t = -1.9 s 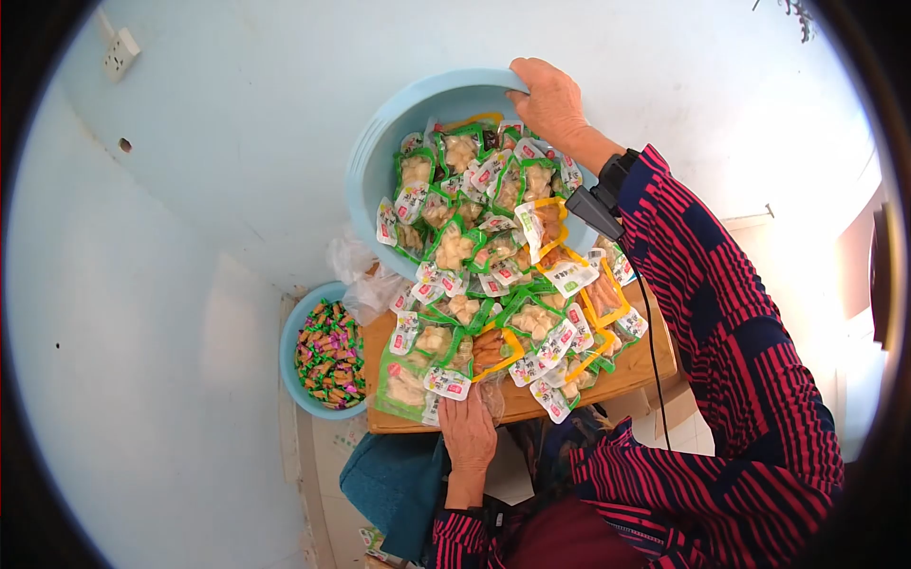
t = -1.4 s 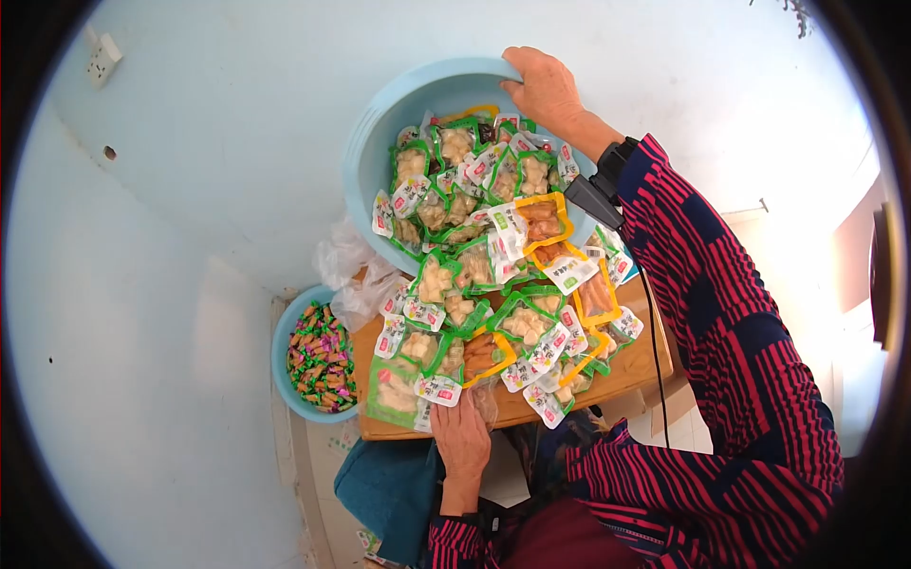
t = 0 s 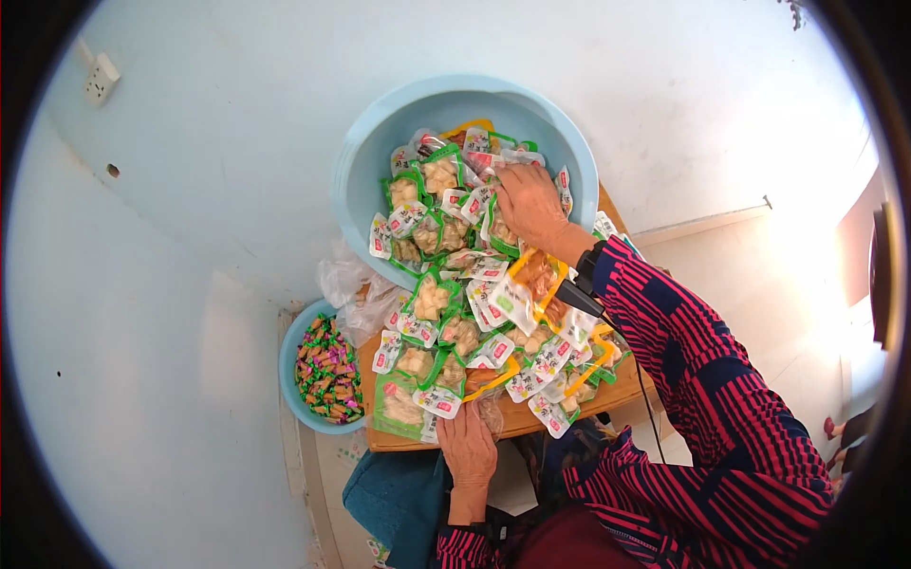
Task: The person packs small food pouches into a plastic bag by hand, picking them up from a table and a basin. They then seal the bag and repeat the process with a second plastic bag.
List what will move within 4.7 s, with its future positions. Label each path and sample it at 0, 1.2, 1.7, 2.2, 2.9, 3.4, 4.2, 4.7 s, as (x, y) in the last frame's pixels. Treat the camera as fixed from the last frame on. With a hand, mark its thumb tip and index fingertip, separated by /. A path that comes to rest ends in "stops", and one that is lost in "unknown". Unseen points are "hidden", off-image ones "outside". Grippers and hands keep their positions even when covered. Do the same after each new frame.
clear plastic zip bag: (364, 313) (364, 313) (364, 313) (364, 313) (364, 313) (370, 304) (443, 433) (441, 463)
yellow-edged sausage pouch: (530, 284) (599, 324) (580, 303) (586, 309) (589, 307) (591, 300) (593, 311) (593, 311)
left hand: (482, 420)/(471, 400) (482, 422)/(470, 398) (481, 423)/(473, 397) (478, 439)/(469, 419) (415, 438)/(399, 418) (375, 328)/(355, 306) (386, 476)/(393, 470) (374, 517)/(380, 514)
right hand: (503, 188)/(500, 173) (618, 336)/(629, 306) (595, 313)/(605, 283) (601, 317)/(605, 290) (583, 351)/(585, 317) (574, 359)/(580, 322) (549, 445)/(521, 412) (509, 460)/(499, 462)

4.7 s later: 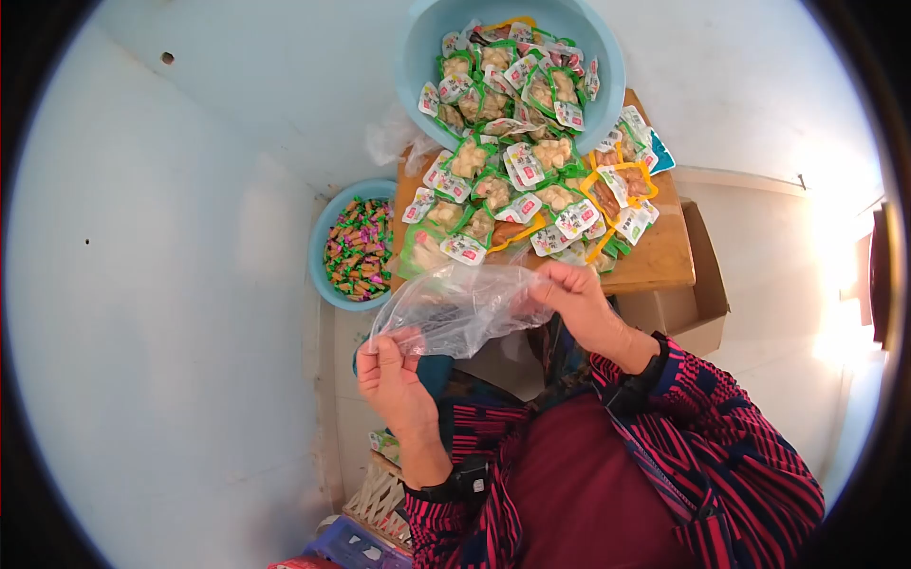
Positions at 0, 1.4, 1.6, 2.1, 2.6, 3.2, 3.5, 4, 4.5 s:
clear plastic zip bag: (458, 307) (482, 365) (479, 360) (464, 361) (492, 341) (535, 358) (531, 361) (535, 365) (517, 364)
left hand: (383, 337)/(389, 336) (414, 362)/(424, 365) (411, 364)/(422, 368) (392, 368)/(405, 370) (404, 372)/(407, 363) (509, 365)/(482, 335) (496, 354)/(468, 333) (495, 351)/(481, 338) (451, 358)/(456, 349)
right hand: (528, 290)/(518, 293) (553, 287)/(555, 314) (557, 283)/(552, 298) (540, 314)/(536, 315) (551, 297)/(538, 301) (512, 319)/(508, 328) (502, 327)/(499, 334) (501, 331)/(504, 342) (517, 354)/(521, 345)

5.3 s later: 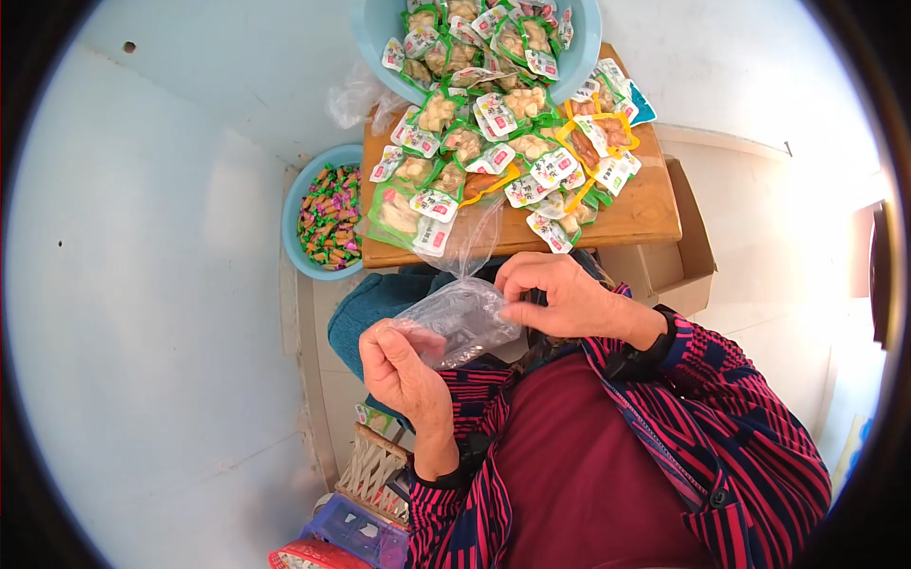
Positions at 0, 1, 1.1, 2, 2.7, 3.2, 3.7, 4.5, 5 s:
clear plastic zip bag: (455, 321) (504, 328) (506, 327) (439, 332) (405, 277) (406, 296) (368, 294) (346, 233) (385, 228)
green-edged food pouch: (473, 149) (473, 149) (473, 149) (473, 149) (473, 149) (473, 149) (473, 149) (467, 135) (495, 250)
left hand: (376, 328)/(402, 330) (504, 321)/(483, 306) (491, 319)/(478, 312) (320, 297)/(328, 296) (466, 310)/(443, 296) (365, 329)/(364, 331) (380, 320)/(371, 315) (354, 260)/(345, 256) (402, 251)/(397, 242)
right hand: (506, 319)/(515, 302) (502, 296)/(509, 312) (501, 296)/(510, 312) (525, 303)/(523, 309) (450, 248)/(443, 259) (452, 302)/(457, 288) (452, 239)/(458, 224) (479, 138)/(490, 131) (536, 212)/(536, 209)

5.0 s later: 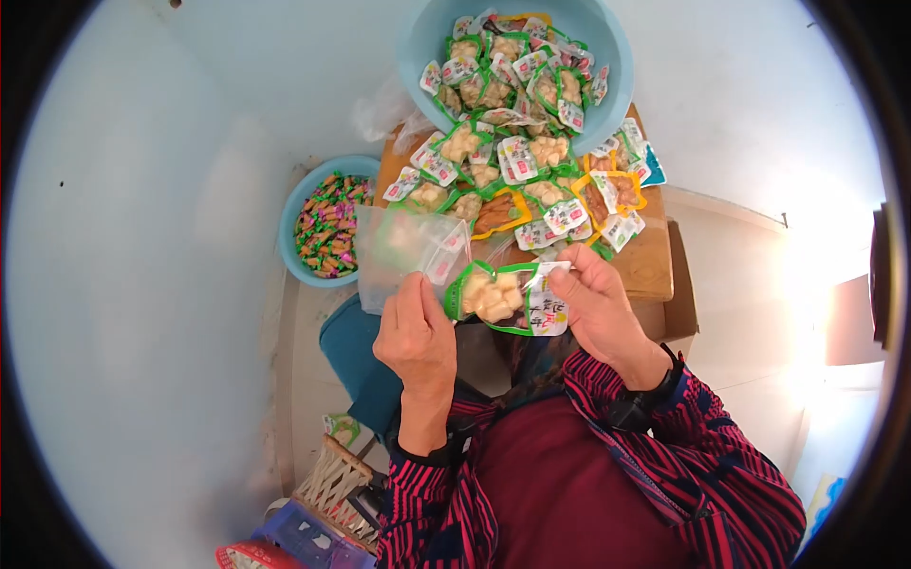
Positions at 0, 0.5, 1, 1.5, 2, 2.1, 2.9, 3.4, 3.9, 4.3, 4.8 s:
clear plastic zip bag: (408, 259) (339, 361) (366, 383) (394, 375) (393, 379) (393, 380) (391, 383) (397, 384) (393, 382) (387, 385) (379, 387)
green-edged food pouch: (507, 297) (376, 382) (384, 401) (395, 393) (380, 400) (379, 401) (374, 404) (376, 405) (379, 401) (372, 407) (370, 408)
green-edged food pouch: (463, 215) (463, 215) (463, 215) (463, 215) (463, 215) (463, 215) (453, 212) (501, 229) (492, 362) (428, 368) (377, 367)
left hand: (421, 283)/(418, 275) (390, 386)/(384, 378) (431, 372)/(426, 367) (460, 370)/(456, 365) (440, 372)/(440, 368) (437, 371)/(436, 368) (430, 377)/(428, 374) (437, 374)/(434, 370) stops
right hand: (551, 271)/(551, 268) (409, 365)/(403, 362) (413, 376)/(406, 375) (430, 373)/(425, 373) (438, 372)/(433, 379) (454, 370)/(455, 374) (454, 230)/(456, 218) (534, 229)/(517, 209) (524, 367)/(504, 349) (463, 382)/(443, 358) (405, 361)/(393, 366)

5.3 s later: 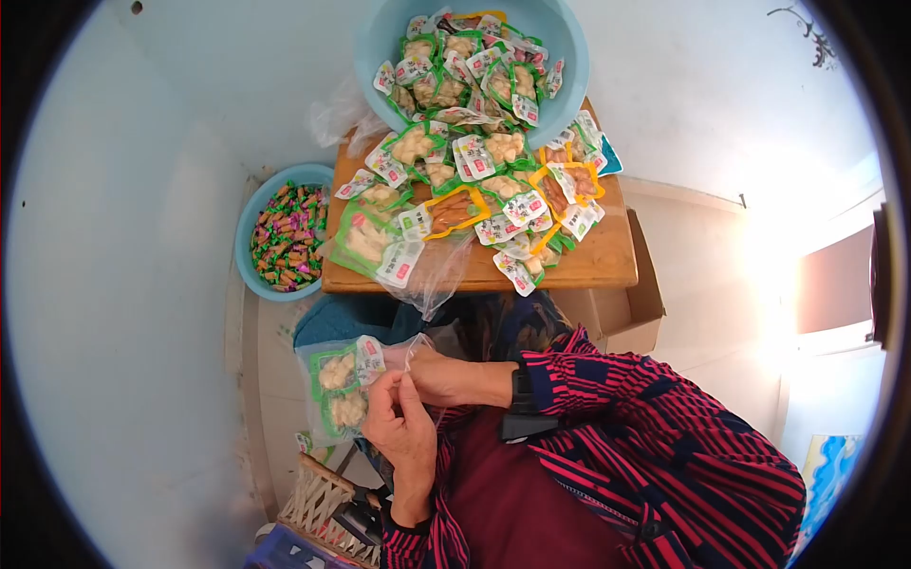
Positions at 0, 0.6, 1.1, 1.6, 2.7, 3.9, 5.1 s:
clear plastic zip bag: (364, 384) (378, 386) (378, 387) (374, 386) (346, 396) (381, 389) (376, 392)
green-edged food pouch: (346, 368) (358, 367) (357, 367) (353, 369) (327, 384) (358, 367) (353, 370)
green-edged food pouch: (511, 195) (511, 195) (506, 196) (533, 223) (359, 408) (350, 414) (349, 417)
green-edged food pouch: (528, 265) (528, 265) (528, 265) (528, 265) (528, 265) (528, 263) (545, 277)
right hand: (373, 372)/(361, 370) (536, 204)/(542, 198) (526, 198)/(535, 211) (566, 216)/(576, 215) (390, 384)/(379, 387) (510, 298)/(533, 264) (584, 274)/(567, 269)

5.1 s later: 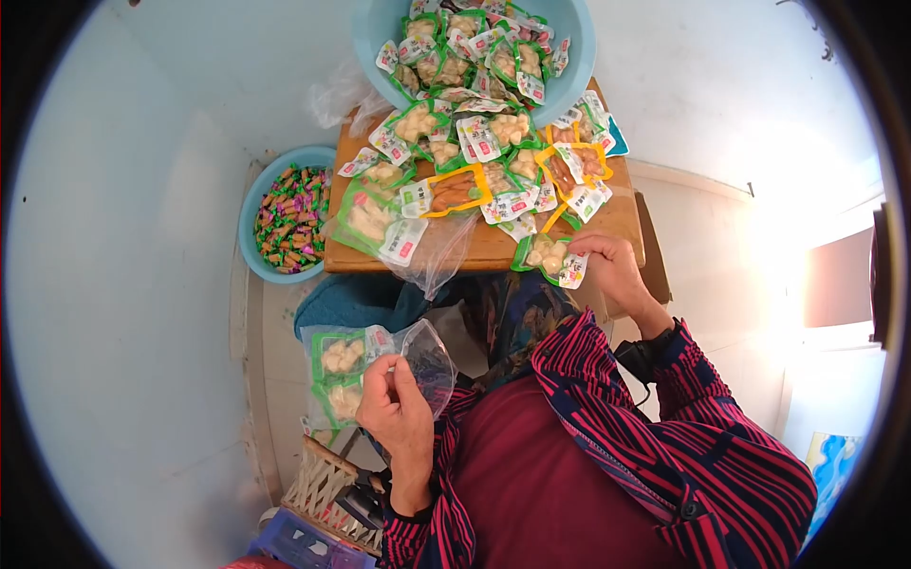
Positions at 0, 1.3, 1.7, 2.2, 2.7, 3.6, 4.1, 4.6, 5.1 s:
clear plastic zip bag: (376, 374) (359, 374) (355, 375) (350, 377) (348, 374) (350, 374) (356, 377) stops
green-edged food pouch: (352, 351) (338, 356) (337, 359) (317, 364) hidden hidden hidden hidden hidden
green-edged food pouch: (349, 400) (342, 403) (342, 402) (332, 406) (316, 400) stops
green-edged food pouch: (551, 257) (516, 315) (447, 353) (378, 361) (331, 360) (326, 357) (333, 357) (329, 357) (325, 356)
left hand: (397, 362)/(396, 359) (404, 359)/(400, 355) (409, 363)/(402, 357) (409, 363)/(402, 355) (410, 366)/(403, 359) (402, 368)/(394, 357) (408, 374)/(403, 362) (411, 375)/(404, 363) (379, 357)/(375, 342)
right hand: (591, 256)/(573, 250) (536, 289)/(535, 288) (460, 330)/(451, 329) (407, 347)/(397, 349) (356, 356)/(341, 357) (395, 357)/(371, 347) (360, 352)/(366, 363) (352, 346)/(364, 364) (361, 353)/(358, 361)

